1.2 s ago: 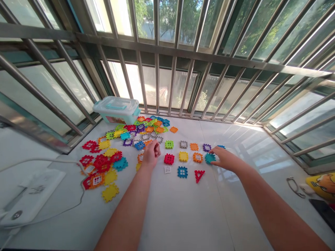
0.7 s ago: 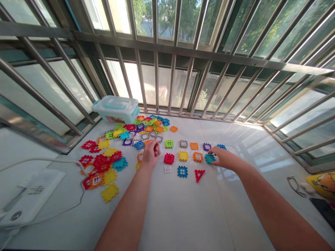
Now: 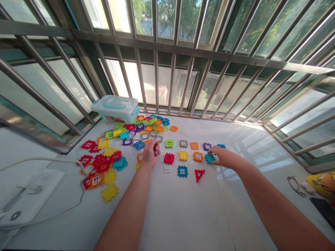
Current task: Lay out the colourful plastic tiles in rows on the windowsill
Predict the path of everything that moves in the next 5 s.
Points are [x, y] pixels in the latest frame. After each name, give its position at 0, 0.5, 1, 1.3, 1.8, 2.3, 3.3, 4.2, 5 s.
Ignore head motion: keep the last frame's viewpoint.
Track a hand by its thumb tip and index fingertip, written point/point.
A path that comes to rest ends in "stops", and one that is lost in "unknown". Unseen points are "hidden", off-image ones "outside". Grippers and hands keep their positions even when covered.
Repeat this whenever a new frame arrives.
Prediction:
right hand: [214, 163]/[208, 155] [213, 164]/[207, 153] [210, 164]/[205, 157] [212, 166]/[207, 157] [224, 163]/[218, 150] unknown

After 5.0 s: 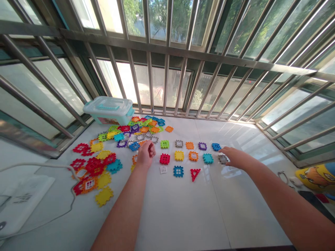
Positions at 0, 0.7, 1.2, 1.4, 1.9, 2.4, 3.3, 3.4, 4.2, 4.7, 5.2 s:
small white window tile: [163, 169] [163, 169] [163, 169] [163, 169] [163, 169] [163, 169] [163, 169] [163, 169] [164, 170] [163, 173] [163, 179]
left hand: [152, 141]/[151, 147] [152, 140]/[151, 147] [152, 141]/[151, 146] [152, 141]/[152, 146] [152, 141]/[151, 147] [152, 141]/[151, 146] [153, 142]/[152, 148] [158, 148]/[156, 153] [162, 175]/[162, 168] [161, 174]/[162, 171] [161, 181]/[161, 176]
right hand: [226, 163]/[218, 153] [195, 161]/[190, 151] [196, 163]/[190, 155] [196, 163]/[189, 154] [196, 164]/[188, 155] [195, 164]/[188, 154] [203, 179]/[197, 175] [195, 184]/[189, 177] [168, 177]/[165, 174] [165, 175]/[166, 176] [166, 180]/[164, 180]

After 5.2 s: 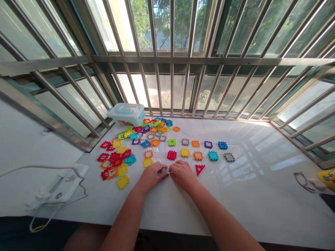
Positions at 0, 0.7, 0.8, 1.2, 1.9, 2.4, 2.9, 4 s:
left hand: [168, 174]/[167, 170] [167, 174]/[168, 169] [167, 174]/[168, 169] [167, 175]/[168, 170] [167, 175]/[168, 170] [167, 175]/[168, 167] [169, 163]/[171, 149] [169, 160]/[169, 152]
right hand: [172, 173]/[170, 173] [173, 174]/[172, 170] [173, 174]/[172, 170] [174, 175]/[171, 167] [185, 173]/[183, 164] [193, 171]/[191, 167] [206, 176]/[203, 167] [204, 172]/[199, 164]

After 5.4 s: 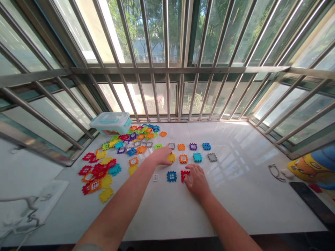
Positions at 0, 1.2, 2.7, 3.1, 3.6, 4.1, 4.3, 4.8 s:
yellow square tile: [106, 195] [106, 195] [106, 195] [106, 195] [106, 195] [112, 196] [134, 202] [156, 202]
right hand: [188, 176]/[185, 169] [188, 175]/[186, 169] [188, 175]/[186, 169] [189, 174]/[186, 169] [188, 173]/[187, 170] [190, 174]/[187, 171] [185, 179]/[182, 176] [161, 211]/[156, 195]

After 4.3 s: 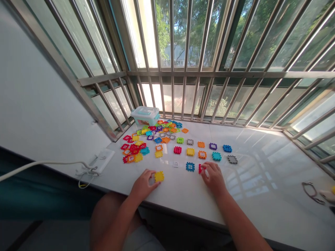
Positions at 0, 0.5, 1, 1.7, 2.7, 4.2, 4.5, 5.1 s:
yellow square tile: [159, 177] [176, 181] [184, 161] [190, 151] stops
yellow square tile: [159, 153] [159, 153] [159, 153] [159, 153] [159, 153] [159, 153] [157, 155] [157, 176]
orange tile with white window: [159, 148] [159, 148] [159, 148] [159, 148] [159, 148] [159, 148] [159, 148] [158, 168]
left hand: [158, 181]/[156, 174] [160, 172]/[158, 172] [153, 171]/[150, 176] [152, 171]/[150, 176] [152, 171]/[150, 175] [152, 171]/[150, 175] [153, 170]/[150, 175] [153, 170]/[156, 166]
right hand: [203, 170]/[200, 167] [178, 190]/[176, 176] [185, 167]/[183, 158] [191, 153]/[189, 146] [190, 153]/[189, 146] [175, 156]/[173, 152] [158, 165]/[155, 160] [159, 186]/[155, 183]

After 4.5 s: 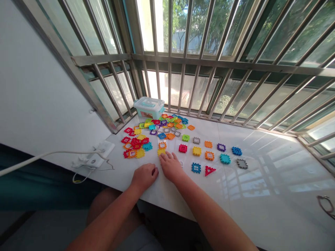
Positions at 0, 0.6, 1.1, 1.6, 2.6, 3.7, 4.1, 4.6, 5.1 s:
yellow square tile: [161, 152] [161, 175] [173, 184] [189, 187] [197, 149] stops
orange tile with white window: [162, 145] [161, 166] [162, 155] [165, 149] [164, 149] [164, 150] [167, 154] [164, 160] [209, 153]
left hand: [156, 169]/[153, 173] [157, 168]/[159, 164] [161, 162]/[160, 155] [164, 155]/[162, 151] [164, 155]/[162, 151] [163, 153]/[160, 147] [159, 151]/[159, 156] [156, 149]/[159, 154] [160, 151]/[160, 156]
right hand: [162, 163]/[158, 158] [162, 186]/[158, 183] [172, 193]/[172, 191] [192, 193]/[192, 188] [199, 153]/[198, 146] [195, 151]/[194, 147] [166, 159]/[169, 157] [164, 162]/[166, 157] [206, 159]/[205, 149]

